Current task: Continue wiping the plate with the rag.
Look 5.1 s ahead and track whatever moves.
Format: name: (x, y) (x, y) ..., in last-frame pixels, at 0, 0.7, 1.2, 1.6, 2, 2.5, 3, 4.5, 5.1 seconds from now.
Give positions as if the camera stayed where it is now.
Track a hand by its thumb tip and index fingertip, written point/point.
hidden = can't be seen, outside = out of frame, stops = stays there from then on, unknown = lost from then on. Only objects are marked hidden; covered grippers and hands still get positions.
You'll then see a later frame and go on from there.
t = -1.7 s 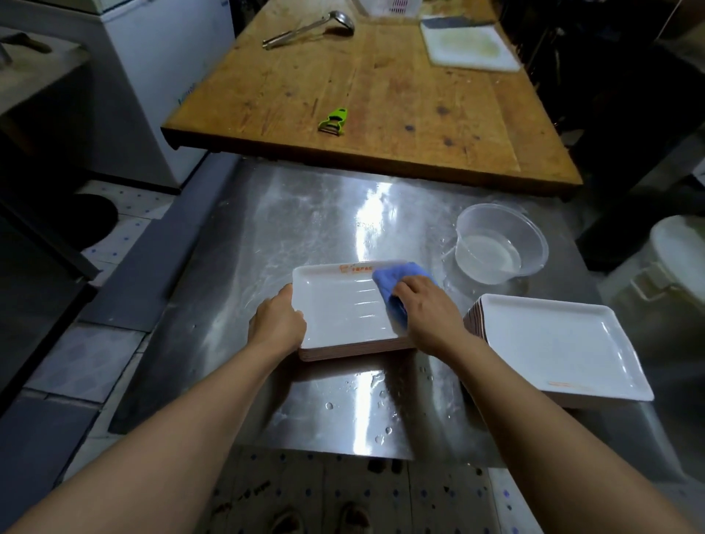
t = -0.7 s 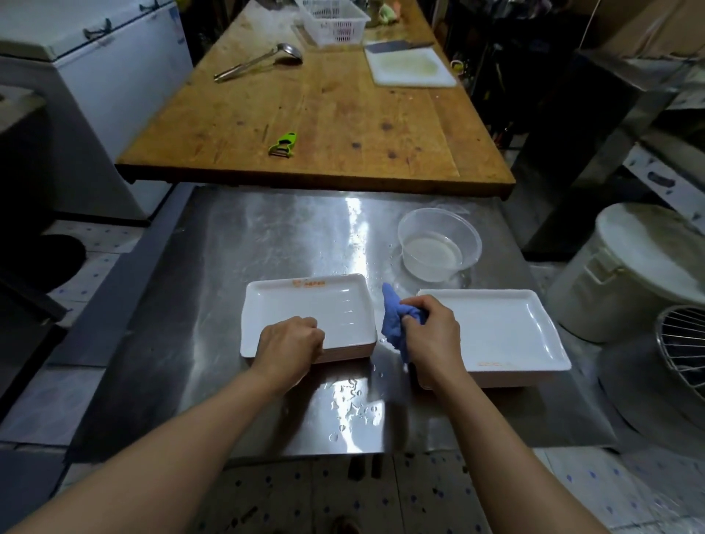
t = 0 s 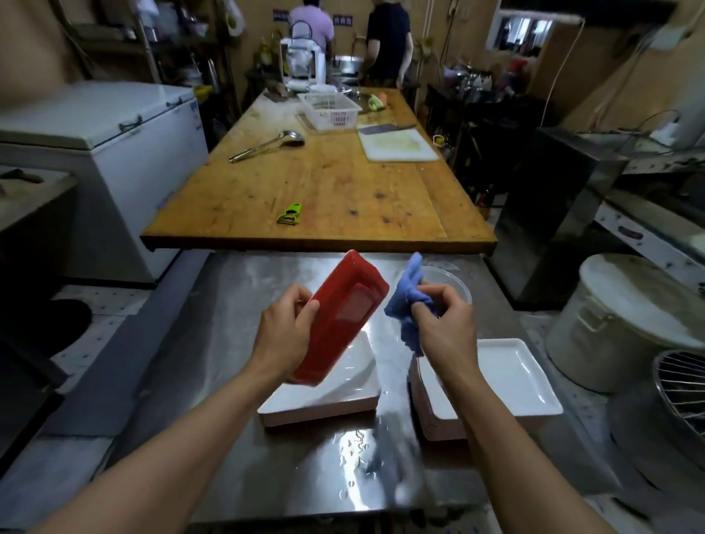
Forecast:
blue rag: (409, 299) (329, 237) (388, 239) (377, 292) (428, 269) (425, 264) (420, 275) (419, 287) (525, 355)
red and white rectangular plate: (337, 317) (346, 335) (355, 305) (331, 274) (359, 274) (365, 283) (363, 263) (349, 282) (429, 299)
left hand: (315, 297)/(315, 308) (306, 283)/(323, 285) (304, 273)/(313, 274) (286, 258)/(288, 260) (278, 219)/(305, 235) (308, 242)/(325, 250) (300, 246)/(312, 245) (295, 265)/(305, 263) (404, 318)/(407, 315)
right hand: (417, 302)/(410, 292) (337, 243)/(327, 211) (391, 240)/(397, 205) (382, 288)/(392, 251) (426, 267)/(421, 235) (426, 261)/(412, 233) (412, 306)/(411, 257) (420, 292)/(424, 261) (530, 315)/(503, 325)

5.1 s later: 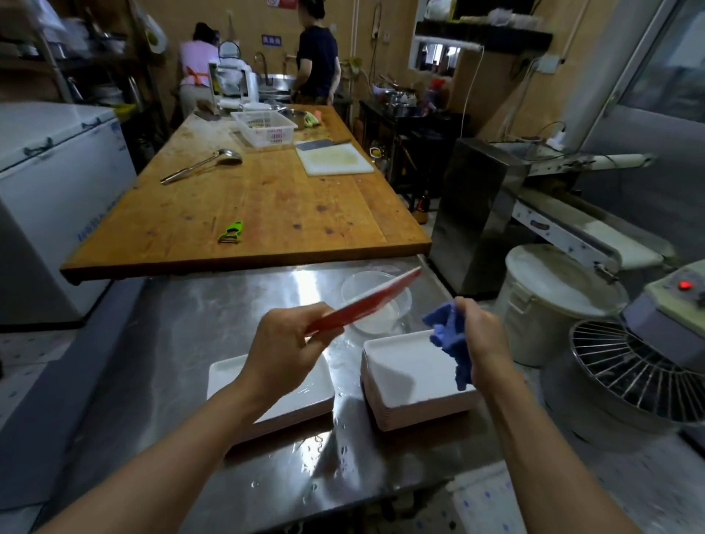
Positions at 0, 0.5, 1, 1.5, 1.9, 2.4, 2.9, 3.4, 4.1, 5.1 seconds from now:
blue rag: (452, 339) (500, 410) (470, 425) (458, 412) (373, 372) (300, 374) (288, 351) (221, 373) (234, 409) (257, 377)
red and white rectangular plate: (366, 301) (433, 364) (431, 366) (426, 364) (437, 363) stops
red and white rectangular plate: (281, 394) (281, 394) (281, 394) (281, 394) (281, 394) (246, 380) (234, 379) (240, 377) (245, 383) (253, 379)
left hand: (343, 320)/(345, 317) (405, 371)/(403, 375) (356, 370)/(366, 348) (313, 372)/(318, 359) (267, 379)/(269, 357) (214, 413)/(207, 395) (213, 418)/(214, 392) (220, 414)/(214, 386) (212, 415)/(216, 393) (206, 422)/(216, 392)
right hand: (452, 304)/(431, 316) (481, 375)/(490, 386) (467, 399)/(468, 402) (456, 382)/(456, 397) (372, 360)/(363, 356) (303, 386)/(300, 370) (291, 352)/(294, 344) (233, 378)/(219, 371) (248, 425)/(230, 421) (266, 394)/(251, 379)

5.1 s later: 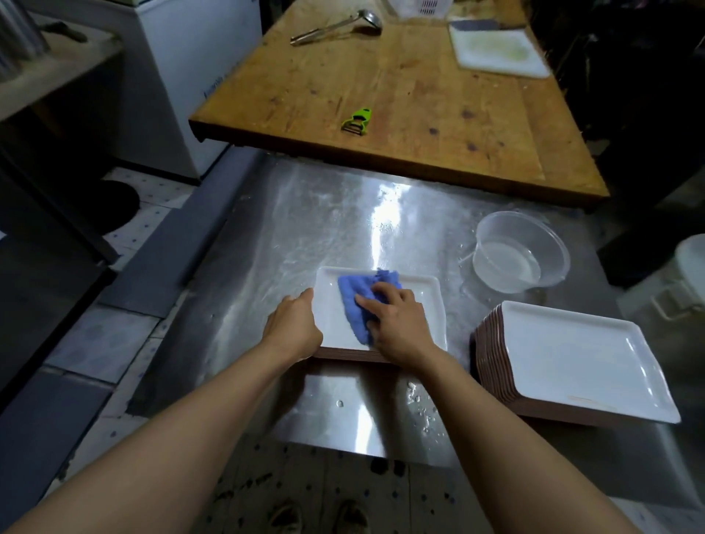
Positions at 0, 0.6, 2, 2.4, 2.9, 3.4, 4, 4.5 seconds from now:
blue rag: (362, 297) (403, 346) (529, 266) (511, 119) (521, 119) (566, 140) (596, 208) (633, 188)
red and white rectangular plate: (379, 310) (386, 318) (473, 274) (499, 304) (569, 309) (597, 210) (617, 148) (642, 189)
left hand: (305, 326)/(318, 297) (304, 330)/(312, 300) (414, 238)/(412, 243) (428, 195)/(438, 205) (434, 185)/(449, 199) (421, 147)/(435, 149) (434, 104)/(450, 89) (460, 112)/(468, 118)
right hand: (368, 319)/(355, 296) (420, 352)/(411, 347) (545, 264)/(528, 240) (486, 149)/(498, 99) (541, 119)/(529, 68) (556, 153)/(615, 78) (590, 202)/(631, 142) (626, 180)/(621, 125)

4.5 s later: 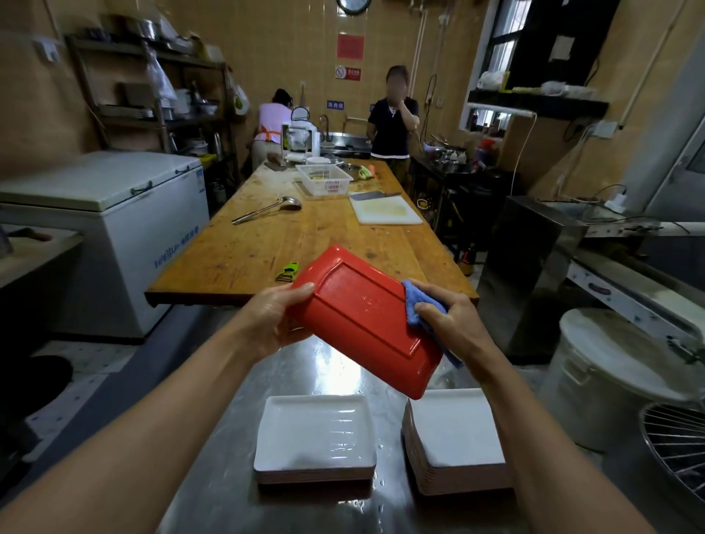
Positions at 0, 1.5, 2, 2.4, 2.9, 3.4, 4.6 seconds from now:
blue rag: (420, 306) (357, 290) (427, 336) (458, 379) (539, 440) (553, 500) (416, 447)
red and white rectangular plate: (367, 319) (353, 332) (369, 334) (395, 336) (459, 383) (487, 430) (478, 423)
left hand: (319, 285)/(325, 286) (308, 318)/(323, 310) (324, 325)/(333, 314) (353, 333)/(362, 324) (439, 405)/(436, 402) (431, 428)/(436, 423) (329, 412)/(334, 397)
right hand: (414, 303)/(404, 277) (354, 295)/(354, 269) (422, 338)/(438, 313) (467, 376)/(459, 363) (516, 379)/(501, 420) (522, 448)/(519, 458) (418, 414)/(409, 426)

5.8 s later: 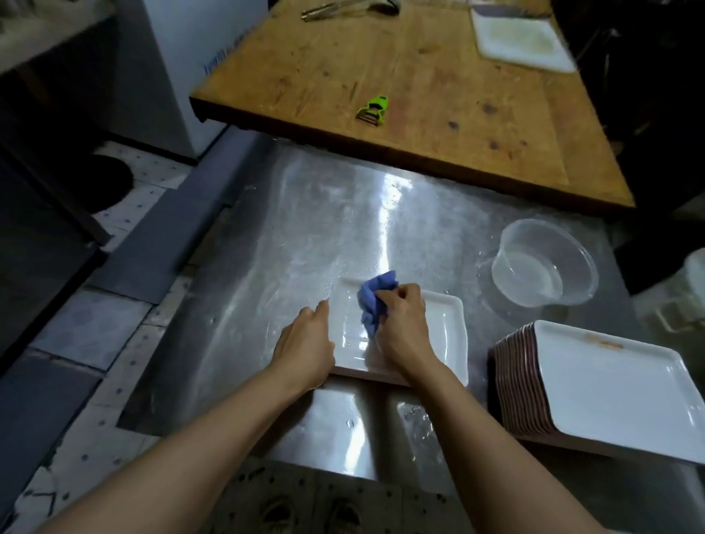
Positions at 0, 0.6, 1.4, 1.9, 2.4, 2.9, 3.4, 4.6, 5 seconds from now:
blue rag: (374, 297) (341, 336) (418, 345) (355, 303) (424, 357) (480, 373) (511, 390) (601, 140) (656, 166)
red and white rectangular plate: (397, 331) (392, 343) (401, 343) (407, 342) (409, 345) (424, 356) (433, 361) hidden hidden
left hand: (329, 337)/(328, 299) (319, 335)/(341, 312) (324, 325)/(332, 309) (328, 327)/(331, 305) (319, 332)/(325, 315) (369, 333)/(355, 311) (378, 362)/(385, 366) (486, 232)/(495, 259) (476, 231)/(496, 257)
right hand: (383, 309)/(375, 293) (352, 352)/(338, 337) (433, 347)/(426, 334) (351, 336)/(342, 304) (439, 374)/(426, 356) (483, 356)/(484, 377) (537, 367)/(523, 365) (608, 161)/(614, 96) outside/(667, 103)

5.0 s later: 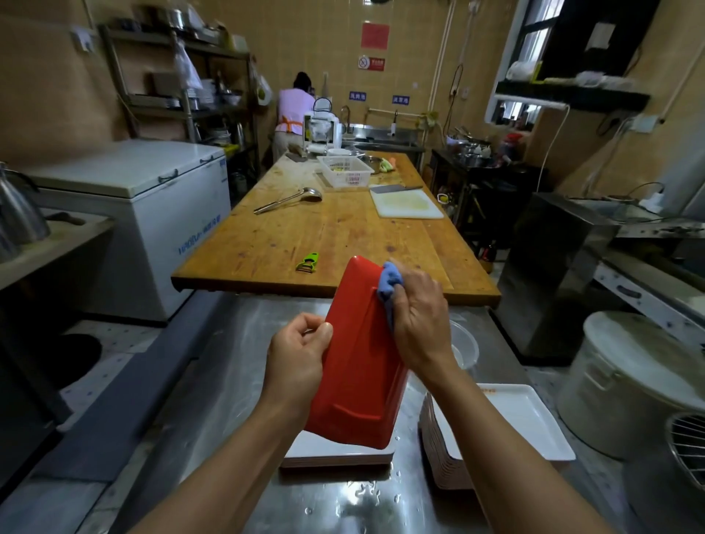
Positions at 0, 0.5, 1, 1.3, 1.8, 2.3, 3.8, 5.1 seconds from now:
blue rag: (389, 284) (396, 292) (435, 319) (452, 304) (439, 298) (410, 328) (447, 342) (562, 502)
red and white rectangular plate: (361, 355) (370, 327) (381, 308) (390, 311) (384, 319) (382, 314) (372, 329) (514, 427)
left hand: (326, 323)/(333, 332) (326, 310)/(331, 316) (341, 288)/(352, 287) (315, 256)/(337, 268) (327, 278)/(344, 283) (328, 290)/(342, 292) (311, 310)/(325, 306) (431, 421)/(448, 409)
right hand: (398, 281)/(389, 261) (397, 298)/(409, 261) (429, 318)/(446, 288) (444, 304)/(445, 272) (440, 304)/(435, 276) (400, 345)/(405, 307) (452, 333)/(437, 334) (541, 460)/(557, 472)

